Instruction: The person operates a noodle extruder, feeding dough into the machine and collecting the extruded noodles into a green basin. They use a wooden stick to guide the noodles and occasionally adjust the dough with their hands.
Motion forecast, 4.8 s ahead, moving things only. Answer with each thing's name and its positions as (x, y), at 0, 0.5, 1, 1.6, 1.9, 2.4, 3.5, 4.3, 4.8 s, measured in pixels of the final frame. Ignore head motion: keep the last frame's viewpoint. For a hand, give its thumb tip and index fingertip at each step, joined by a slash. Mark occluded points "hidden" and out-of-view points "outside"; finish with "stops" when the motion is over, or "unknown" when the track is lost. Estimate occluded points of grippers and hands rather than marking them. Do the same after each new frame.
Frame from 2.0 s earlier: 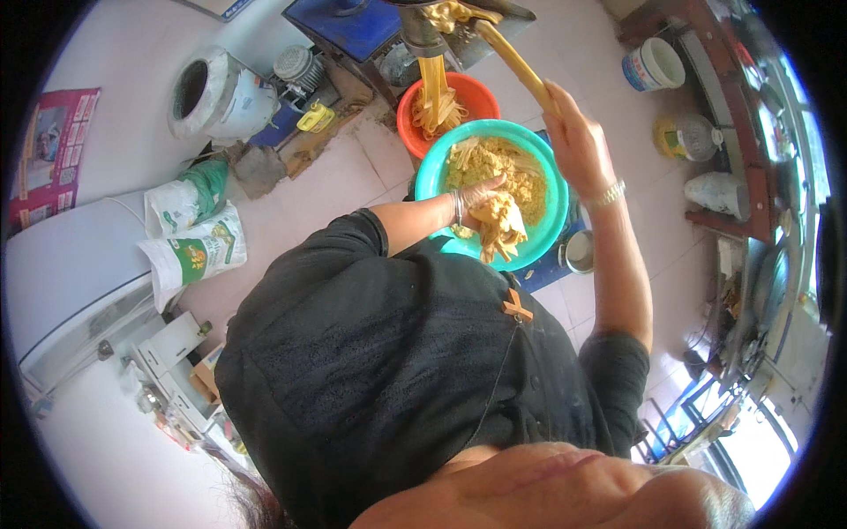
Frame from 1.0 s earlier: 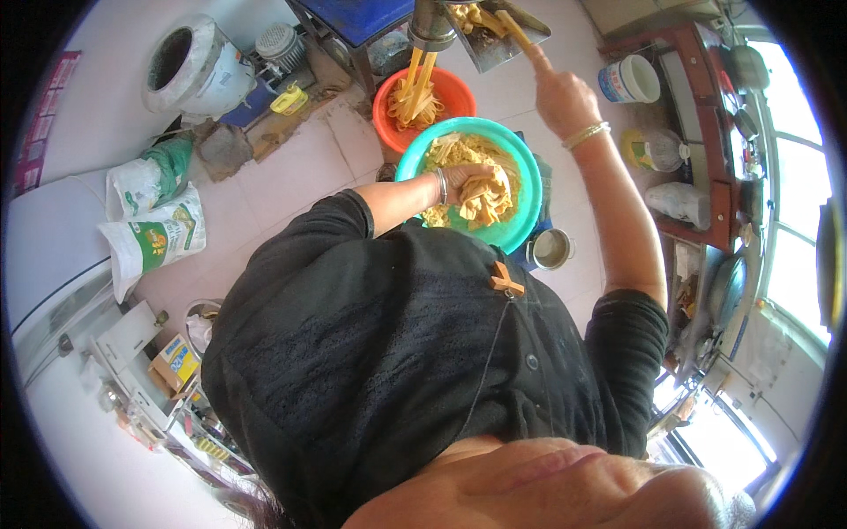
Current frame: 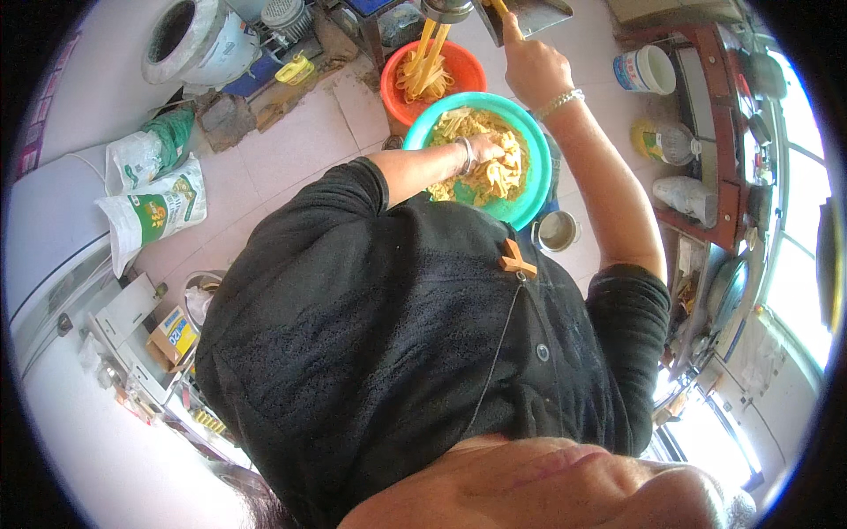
wooden stick: (504, 15) (511, 21) (509, 18) (525, 30) (510, 21) (513, 14) (504, 13) (510, 16) (553, 16)
handful of yellow dough strips: (498, 167) (504, 166) (500, 169) (499, 165) (508, 169) (499, 167) (502, 172) (502, 164) (523, 144)
left hand: (506, 155)/(513, 147) (505, 143)/(514, 155) (507, 146)/(521, 159) (509, 153)/(515, 156) (514, 146)/(522, 157) (508, 159)/(517, 148) (512, 166)/(520, 161) (503, 147)/(518, 154) (518, 122)/(532, 129)
right hand: (522, 54)/(515, 18) (533, 61)/(520, 25) (527, 54)/(513, 19) (546, 63)/(533, 23) (531, 56)/(518, 19) (527, 40)/(518, 12) (523, 42)/(510, 9) (533, 43)/(517, 11) (573, 50)/(563, 19)

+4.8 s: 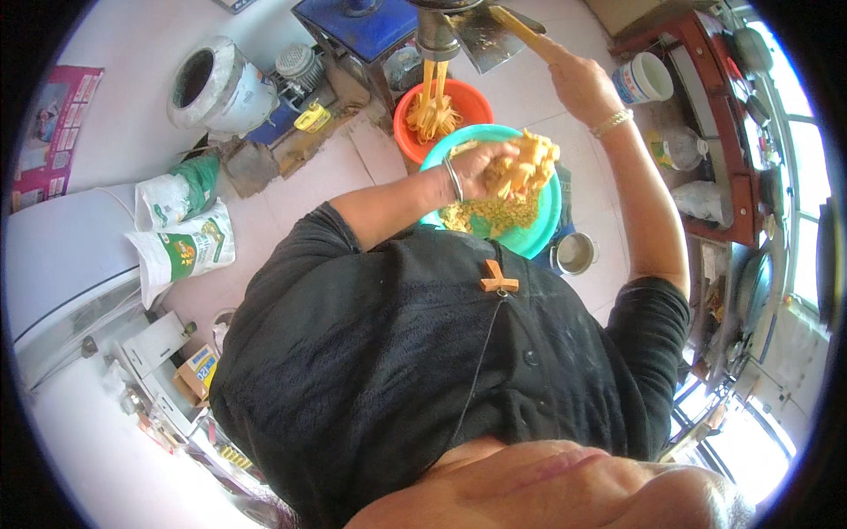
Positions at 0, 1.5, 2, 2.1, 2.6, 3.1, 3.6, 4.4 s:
wooden stick: (529, 37) (521, 28) (539, 27) (540, 37) (518, 26) (546, 21) (533, 38) (519, 26)
handful of yellow dough strips: (523, 165) (470, 15) (478, 14) (485, 19) (493, 29) (494, 27) (493, 31) (505, 33)
left hand: (514, 144)/(530, 151) (499, 38)/(483, 17) (511, 32)/(496, 19) (514, 31)/(499, 18) (512, 51)/(506, 24) (513, 63)/(503, 27) (518, 64)/(498, 17) (520, 69)/(518, 30)
right hand: (553, 66)/(539, 38) (551, 57)/(530, 26) (566, 55)/(545, 31) (567, 57)/(549, 34) (541, 39)/(521, 21) (575, 42)/(546, 16) (565, 58)/(536, 31) (547, 46)/(520, 22)

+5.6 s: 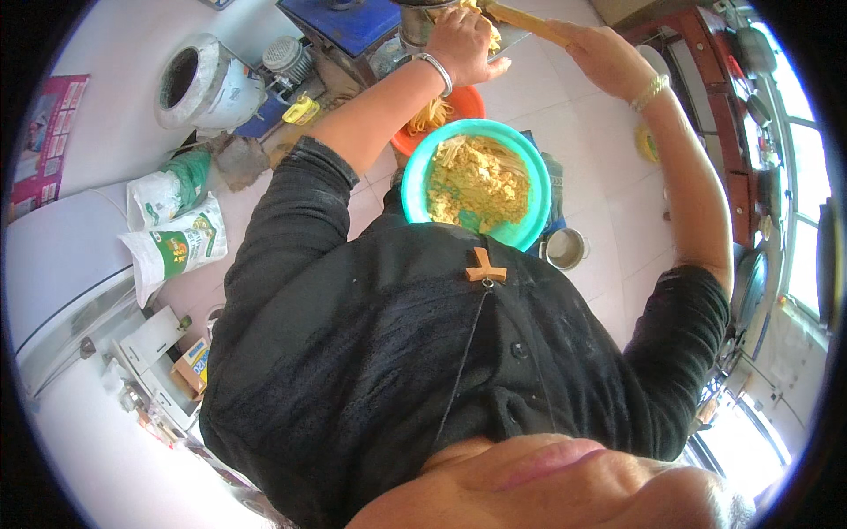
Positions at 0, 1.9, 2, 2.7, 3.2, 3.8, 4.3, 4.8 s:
wooden stick: (527, 22) (534, 44) (533, 42) (521, 22) (519, 21) (518, 2) (519, 57) (508, 42)
handful of yellow dough strips: (483, 24) (480, 29) (481, 30) (489, 24) (492, 26) (457, 13) (484, 26) (488, 27)
left hand: (509, 61)/(499, 33) (497, 68)/(491, 38) (500, 66)/(494, 37) (515, 63)/(514, 37) (492, 39)/(486, 26) (501, 64)/(473, 31) (494, 52)/(482, 22) (509, 53)/(494, 25)
right hand: (563, 43)/(541, 20) (573, 68)/(550, 42) (571, 65)/(548, 38) (549, 28)/(506, 10) (550, 37)/(531, 21) (535, 11)/outside (557, 78)/(527, 48) (535, 75)/(513, 38)

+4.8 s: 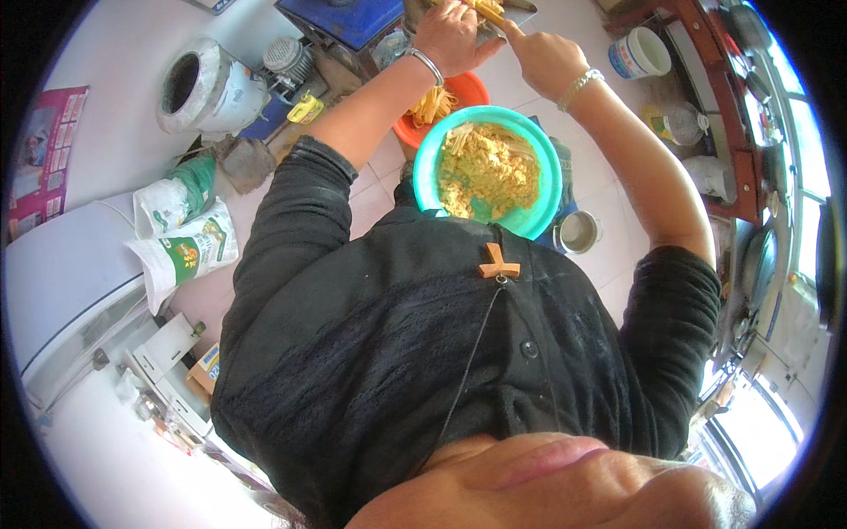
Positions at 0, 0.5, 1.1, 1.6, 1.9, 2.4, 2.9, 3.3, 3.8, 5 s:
wooden stick: (500, 22) (516, 18) (493, 10) (522, 13) (492, 8) (491, 5) (499, 10) (490, 5) (501, 5) outside
handful of yellow dough strips: (479, 9) (474, 2) (461, 0) outside outside (455, 1) (456, 6) (455, 7) (453, 5) (460, 10)
left hand: (502, 32)/(484, 7) (496, 20)/outside (507, 30)/outside (498, 34)/(484, 9) (503, 46)/(487, 16) (497, 43)/(483, 10) (503, 45)/(485, 21) (507, 52)/(483, 26) (496, 39)/(477, 18) (486, 36)/(485, 20)
right hand: (531, 52)/(504, 18) (549, 46)/(521, 17) (522, 32)/(495, 7) (555, 37)/(533, 12) (524, 28)/(500, 6) (530, 28)/(499, 3) (538, 39)/(508, 6) (527, 29)/(499, 4) (544, 28)/outside (529, 10)/outside

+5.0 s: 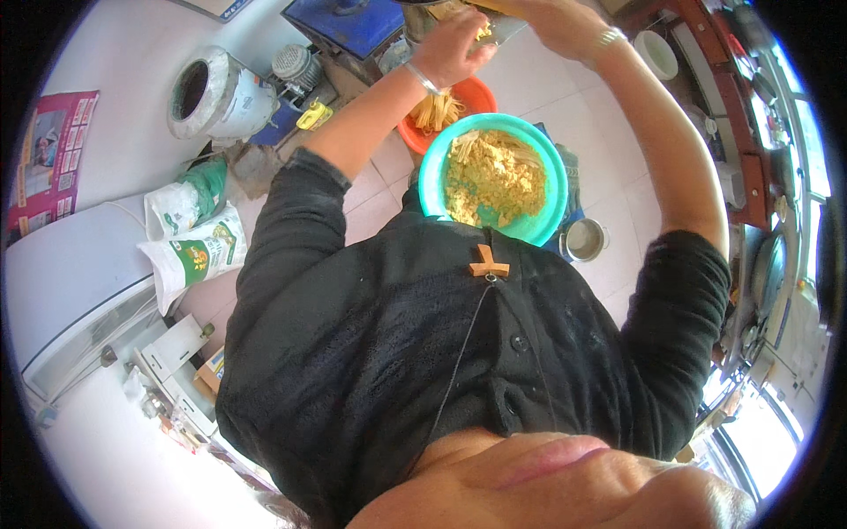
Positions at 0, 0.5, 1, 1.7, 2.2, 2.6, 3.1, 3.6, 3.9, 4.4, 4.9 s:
wooden stick: (496, 4) (505, 17) (513, 30) (520, 23) (485, 15) (520, 17) (494, 29) (518, 28) (500, 25) (486, 15) (488, 15)
handful of yellow dough strips: (463, 19) (470, 25) (477, 33) (475, 22) (461, 17) (466, 10) (462, 16) stops
left hand: (489, 45)/(489, 29) (477, 45)/(468, 21) (487, 50)/(486, 21) (484, 57)/(483, 20) (500, 71)/(474, 33) (495, 44)/(481, 10) (463, 43)/(443, 8) (452, 37)/(429, 8) (476, 39)/(447, 2) (491, 41)/outside (492, 56)/(478, 19)
right hand: (531, 19)/outside (553, 57)/(505, 20) (543, 48)/(494, 8) (546, 36)/outside (512, 38)/(481, 11) (550, 43)/(511, 6) (522, 62)/(499, 27) (545, 57)/(527, 30) (522, 51)/(504, 23) (521, 45)/(479, 4) (518, 38)/outside

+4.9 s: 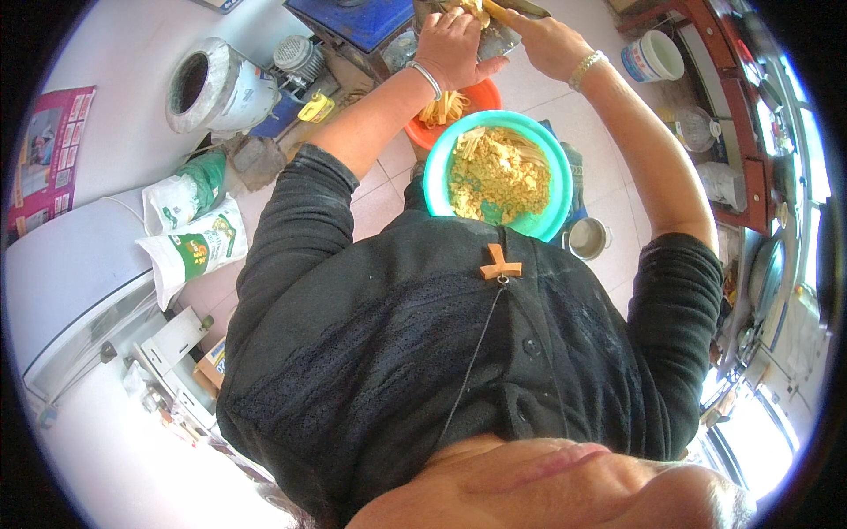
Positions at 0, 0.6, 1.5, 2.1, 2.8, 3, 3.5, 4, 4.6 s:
wooden stick: (500, 13) (492, 13) (496, 21) (498, 29) (506, 28) (542, 39) (518, 31) (497, 24) (513, 23)
left hand: (503, 56)/(489, 17) (499, 60)/(481, 18) (495, 41)/(479, 10) (504, 50)/(487, 18) (514, 34)/(507, 22) (491, 39)/(491, 8) (504, 39)/(497, 8) (505, 56)/(509, 19) (487, 47)/(472, 2)
right hand: (531, 38)/outside (521, 41)/(501, 16) (534, 46)/(506, 19) (538, 68)/(509, 31) (536, 56)/(499, 22) (563, 52)/(511, 5) (534, 42)/outside (517, 45)/(486, 5) (545, 49)/(499, 4)

